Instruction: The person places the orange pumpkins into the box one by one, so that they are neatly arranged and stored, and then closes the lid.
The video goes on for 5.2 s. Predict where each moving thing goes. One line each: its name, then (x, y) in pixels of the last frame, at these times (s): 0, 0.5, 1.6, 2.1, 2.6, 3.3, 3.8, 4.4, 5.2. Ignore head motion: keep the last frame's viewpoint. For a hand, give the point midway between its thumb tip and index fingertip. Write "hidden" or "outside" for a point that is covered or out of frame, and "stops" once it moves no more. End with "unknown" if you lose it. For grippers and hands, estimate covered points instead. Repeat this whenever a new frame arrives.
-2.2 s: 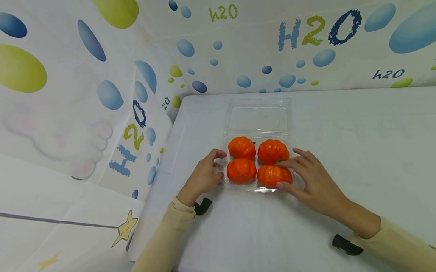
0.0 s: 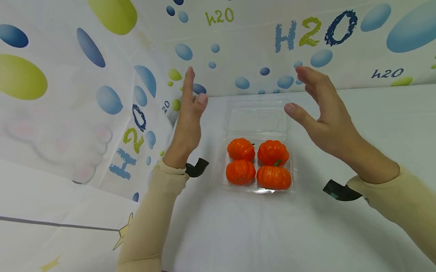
left hand: (192, 80) (183, 76) (206, 110) (208, 108) (203, 99) (197, 102) (199, 123) (201, 141) (211, 165)
right hand: (286, 89) (304, 69) (300, 105) (298, 103) (300, 94) (305, 99) (306, 120) (304, 144) (294, 170)

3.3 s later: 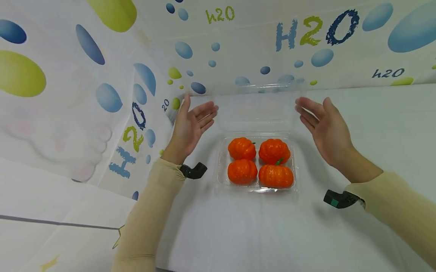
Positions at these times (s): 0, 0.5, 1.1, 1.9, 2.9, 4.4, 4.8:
clear plastic clamshell box: (258, 148) (257, 152) (257, 157) (257, 160) stops
left hand: (197, 101) (199, 122) (201, 140) (211, 164) (213, 187) stops
right hand: (305, 99) (307, 120) (304, 144) (293, 169) (289, 192) stops

